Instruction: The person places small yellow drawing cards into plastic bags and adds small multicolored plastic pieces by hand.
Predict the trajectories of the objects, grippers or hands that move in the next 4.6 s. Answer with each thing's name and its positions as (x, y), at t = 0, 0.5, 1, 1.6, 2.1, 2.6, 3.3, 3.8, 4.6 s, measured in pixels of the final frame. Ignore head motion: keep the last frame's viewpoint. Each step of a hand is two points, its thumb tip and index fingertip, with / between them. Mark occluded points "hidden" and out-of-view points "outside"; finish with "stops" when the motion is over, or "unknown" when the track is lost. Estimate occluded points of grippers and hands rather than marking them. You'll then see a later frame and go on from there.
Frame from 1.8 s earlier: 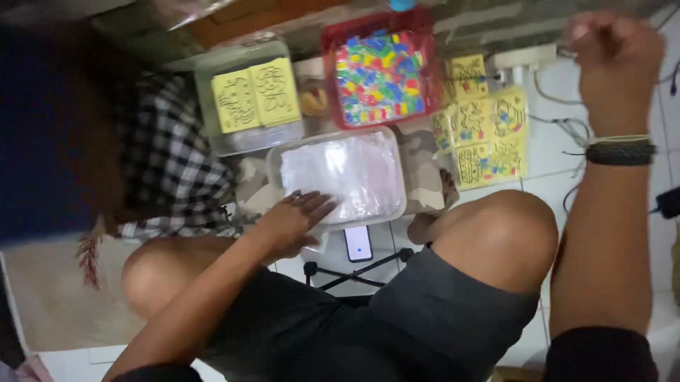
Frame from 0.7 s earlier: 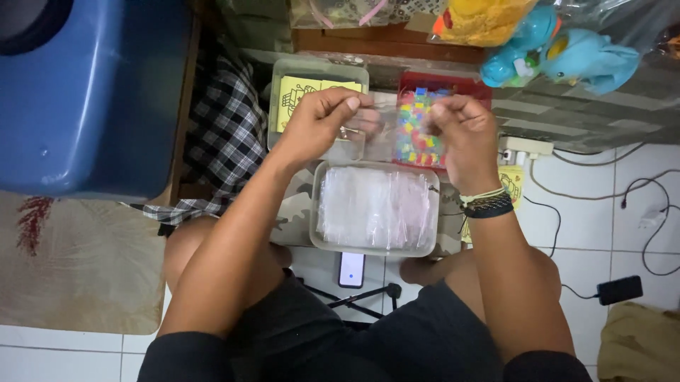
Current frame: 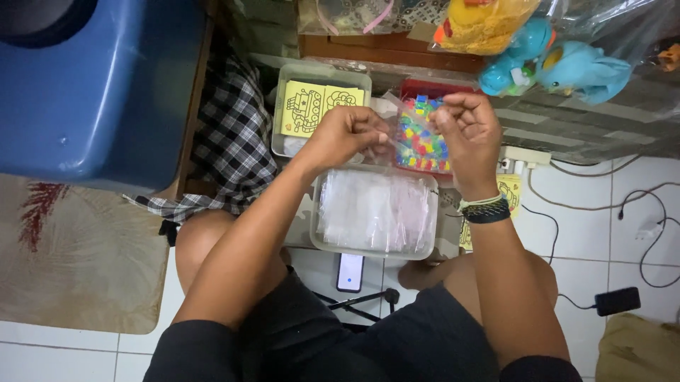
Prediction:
clear plastic bag: (404, 133) (388, 115) (320, 68) (301, 67) (312, 63) (348, 77) (392, 140) (399, 143) (382, 144)
yellow flower drawing card: (344, 99) (344, 99) (344, 99) (339, 114) (350, 124) (447, 102) (436, 114) (415, 135) (375, 155)
left hand: (388, 141)/(391, 133) (378, 124)/(378, 110) (316, 73)/(311, 69) (300, 69)/(297, 67) (307, 64)/(303, 60) (352, 90)/(349, 91) (386, 136)/(389, 124) (393, 149)/(397, 141) (392, 133)/(398, 121)
right hand: (440, 110)/(447, 98) (404, 135)/(407, 130) (337, 141)/(336, 128) (349, 127)/(351, 128) (371, 130)/(374, 132) (478, 104)/(488, 105) (467, 111)/(468, 116) (446, 114)/(440, 112) (392, 149)/(396, 128)

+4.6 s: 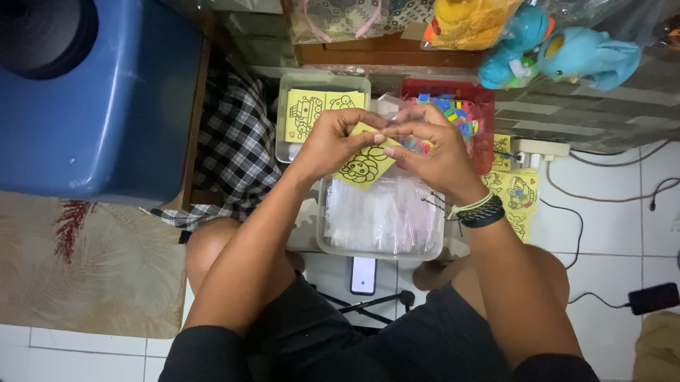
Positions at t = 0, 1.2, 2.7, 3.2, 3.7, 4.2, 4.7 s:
clear plastic bag: (374, 146) (378, 103) (405, 127) (401, 127) (363, 89) (362, 86) (359, 81)
yellow flower drawing card: (365, 158) (363, 123) (392, 139) (391, 140) (357, 104) (357, 103) (355, 99)
bunch of multicolored plastic pieces: hidden hidden (437, 113) (392, 148) (364, 119) (360, 119) (353, 118)
left hand: (384, 136)/(389, 123) (361, 116)/(365, 112) (383, 143)/(389, 129) (388, 140)/(392, 126) (351, 101)/(354, 87) (350, 101)/(352, 88) (347, 97)/(349, 86)
right hand: (384, 151)/(386, 131) (442, 148)/(435, 133) (432, 120)/(440, 95) (432, 113)/(428, 103) (413, 133)/(412, 121) (384, 138)/(380, 133) (392, 127)/(389, 123)

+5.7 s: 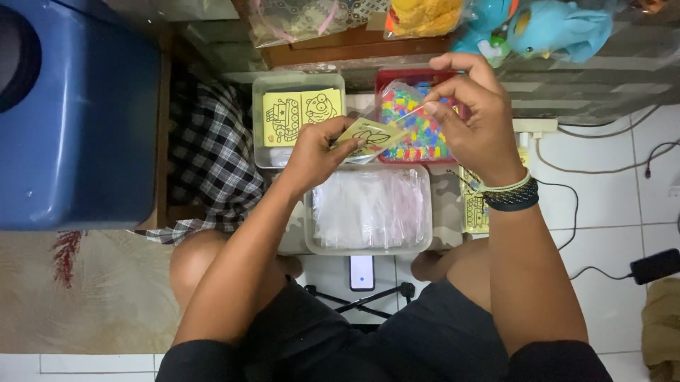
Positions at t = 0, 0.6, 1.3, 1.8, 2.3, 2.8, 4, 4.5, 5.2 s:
clear plastic bag: (380, 127) (373, 136) (374, 122) (368, 115) (361, 121) (360, 119) (357, 85) (362, 84) (353, 109)
yellow flower drawing card: (369, 140) (367, 145) (368, 138) (364, 131) (360, 133) (359, 126) (357, 85) (362, 84) (353, 109)
thin wooden stick: (410, 114) (374, 132) hidden hidden hidden hidden hidden hidden hidden
left hand: (363, 141)/(365, 132) (364, 145)/(368, 130) (368, 143)/(371, 120) (360, 131)/(359, 117) (350, 115)/(353, 113) (342, 115)/(345, 114) (326, 105)/(323, 89) (355, 127)/(346, 102) (334, 110)/(329, 118)
right hand: (424, 100)/(426, 104) (387, 125)/(387, 122) (396, 110)/(399, 110) (392, 115)/(398, 87) (382, 118)/(382, 113) (381, 117)/(380, 108) (386, 103)/(398, 98) (391, 104)/(402, 102) (365, 134)/(373, 88)

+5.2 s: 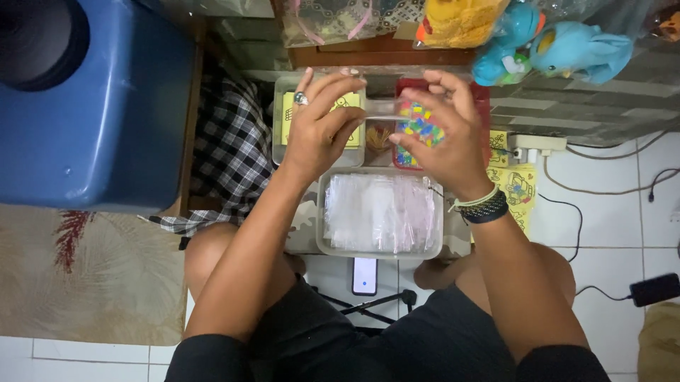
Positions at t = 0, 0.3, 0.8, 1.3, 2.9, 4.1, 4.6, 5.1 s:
clear plastic bag: (382, 111) (386, 129) (389, 135) (379, 142) hidden (520, 185) stops
yellow flower drawing card: (382, 111) (386, 130) (389, 135) (379, 142) hidden (520, 185) stops
bunch of multicolored plastic pieces: hidden hidden (399, 152) (393, 158) hidden (526, 194) stops
left hand: (363, 112)/(358, 119) (370, 125)/(369, 124) (361, 113)/(349, 81) (368, 119)/(366, 109) (325, 168)/(329, 150) (356, 224)/(367, 194) (354, 214)/(363, 200) (353, 195)/(356, 176)
right hand: (391, 137)/(404, 92) (406, 122)/(401, 121) (413, 119)/(414, 127) (402, 124)/(408, 120) unknown

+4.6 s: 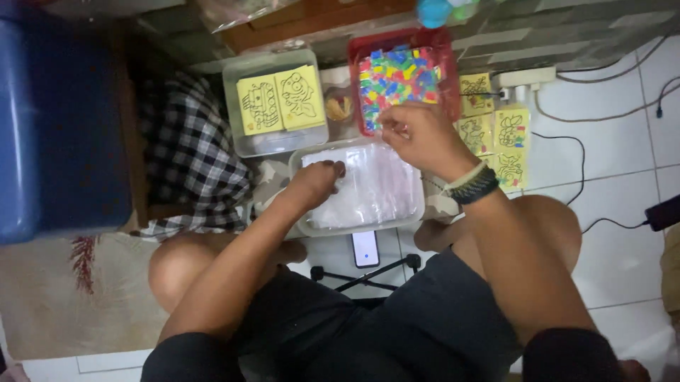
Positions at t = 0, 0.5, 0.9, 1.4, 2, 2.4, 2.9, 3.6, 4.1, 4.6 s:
clear plastic bag: hidden (350, 159) (395, 153) (343, 144) (333, 111) (316, 93) (238, 39) (204, 54) (216, 40) (265, 51)
yellow fish drawing card: (301, 97) (301, 97) (301, 97) (301, 97) (301, 97) (301, 97) (301, 97) (294, 107) (296, 95) (373, 42)
left hand: (331, 190)/(338, 175) (320, 172)/(318, 152) (325, 195)/(328, 171) (341, 150)/(339, 137) (327, 127)/(334, 122) (324, 114)/(325, 102) (240, 64)/(238, 64) (208, 71)/(203, 70) (222, 63)/(218, 63) (275, 76)/(273, 77)
right hand: (384, 132)/(378, 121) (362, 147)/(362, 138) (396, 124)/(391, 122) (351, 142)/(351, 140) (340, 87)/(339, 73) (324, 115)/(325, 78) (336, 105)/(333, 100) (300, 113)/(299, 86) (310, 97)/(314, 91) (404, 44)/(416, 37)

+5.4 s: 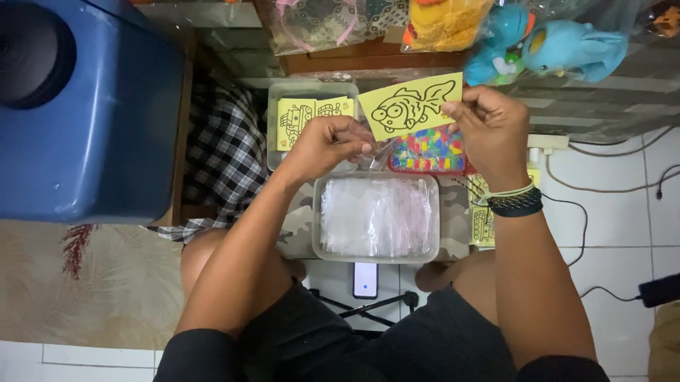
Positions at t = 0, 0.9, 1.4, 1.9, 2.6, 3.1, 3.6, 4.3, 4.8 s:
clear plastic bag: (374, 149) (374, 147) (375, 132) (363, 143) (379, 137) (358, 114) (353, 107) (372, 116) (382, 132)
yellow fish drawing card: (412, 107) (384, 131) (371, 138) (356, 157) (368, 151) (348, 132) (345, 128) (362, 134) (371, 144)
bunch of multicolored plastic pieces: hidden hidden hidden hidden hidden hidden hidden (443, 89) (413, 117)
left hand: (372, 150)/(375, 138) (373, 150)/(375, 140) (375, 147)/(371, 144) (376, 145)/(376, 137) (368, 157)/(374, 145) (343, 131)/(350, 123) (339, 128)/(344, 118) (356, 134)/(359, 130) (366, 145)/(367, 144)
right hand: (447, 101)/(450, 104) (411, 117)/(419, 111) (396, 126)/(397, 119) (374, 150)/(376, 137) (391, 123)/(392, 129) (441, 116)/(433, 120) (446, 140)/(436, 134) (452, 85)/(451, 82) (418, 111)/(413, 100)

